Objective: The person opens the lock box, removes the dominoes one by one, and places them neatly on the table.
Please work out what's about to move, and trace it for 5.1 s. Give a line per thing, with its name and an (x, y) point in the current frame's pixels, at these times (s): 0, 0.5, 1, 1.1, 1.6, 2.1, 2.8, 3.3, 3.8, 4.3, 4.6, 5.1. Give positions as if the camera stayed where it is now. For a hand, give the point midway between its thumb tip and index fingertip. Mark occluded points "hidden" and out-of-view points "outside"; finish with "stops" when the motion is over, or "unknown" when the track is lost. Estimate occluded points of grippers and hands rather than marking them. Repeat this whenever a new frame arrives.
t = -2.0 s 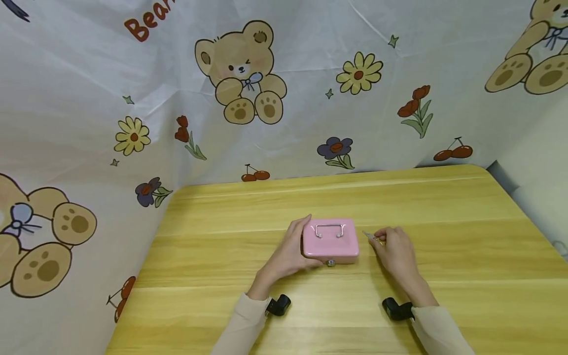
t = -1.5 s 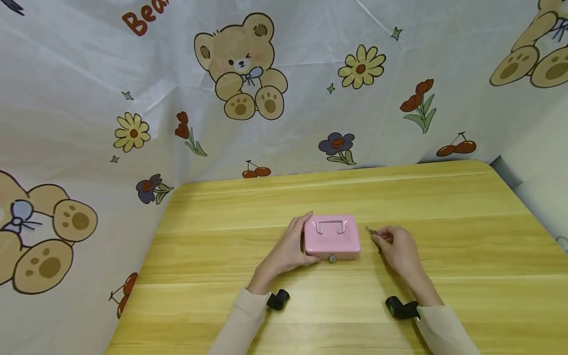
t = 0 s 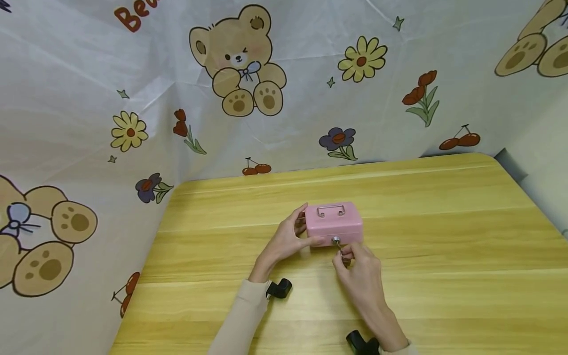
silver keys on a ring: (342, 251) (339, 249) (340, 249) (339, 250) (339, 251) (342, 271) stops
left hand: (318, 221) (319, 222) (320, 223) (320, 224) (320, 224) (321, 232) (320, 234) (319, 234) (319, 233) (317, 224) (313, 210) (312, 202)
right hand: (346, 259) (343, 254) (339, 254) (339, 254) (337, 254) (351, 265) (373, 234) (358, 233) (358, 234) (359, 223) (358, 207) (358, 201)

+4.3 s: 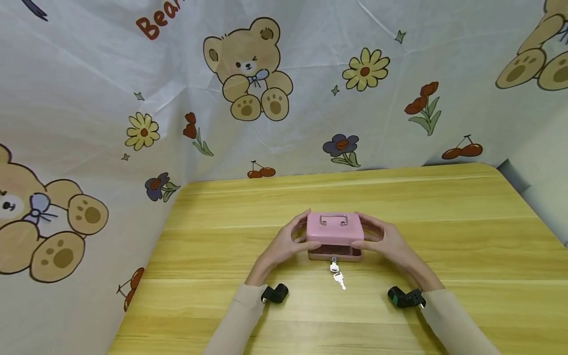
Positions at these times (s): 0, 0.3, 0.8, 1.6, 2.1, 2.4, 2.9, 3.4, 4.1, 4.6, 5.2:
brown domino: hidden (338, 234) (338, 234) (338, 234) (337, 236) (335, 235) (335, 233) (343, 229) (380, 238) stops
left hand: (318, 226) (315, 213) (314, 204) (316, 233) stops
right hand: (360, 227) (359, 211) (359, 205) (375, 206) (338, 228) (340, 228) (342, 233) (352, 226) (388, 235) (388, 234) (341, 232)

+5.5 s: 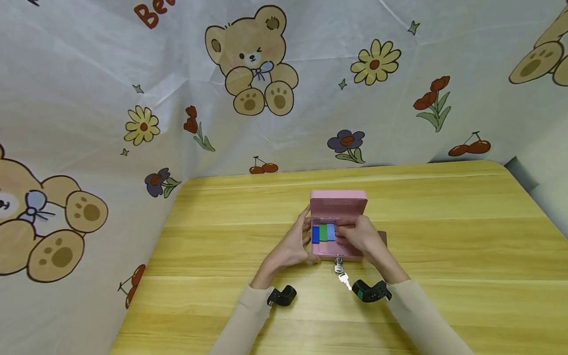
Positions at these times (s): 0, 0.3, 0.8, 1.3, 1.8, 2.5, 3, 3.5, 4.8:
light blue domino: (331, 232) (331, 233) (325, 233) (325, 233) (328, 234) (400, 235) (392, 239) (387, 239) (387, 239)
right hand: (341, 229) (339, 231) (334, 233) (331, 234) (333, 235) (405, 231) (402, 237) unknown

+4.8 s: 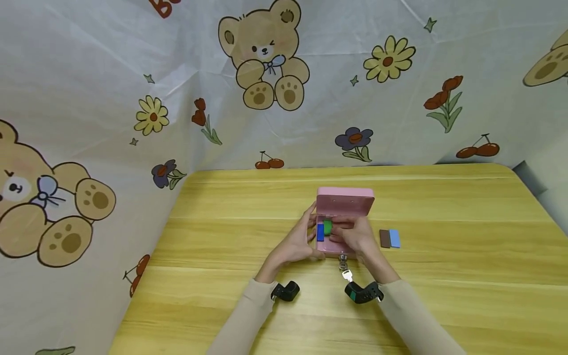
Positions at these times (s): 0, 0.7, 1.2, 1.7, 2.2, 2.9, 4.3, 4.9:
green domino: (328, 228) (347, 231) (411, 239) (402, 239) stops
dark blue domino: (320, 233) (320, 233) (320, 233) (320, 233) (320, 233) (320, 234) hidden (410, 239)
right hand: (337, 226) (356, 227) (420, 236) (411, 233) (367, 225) (331, 230) unknown

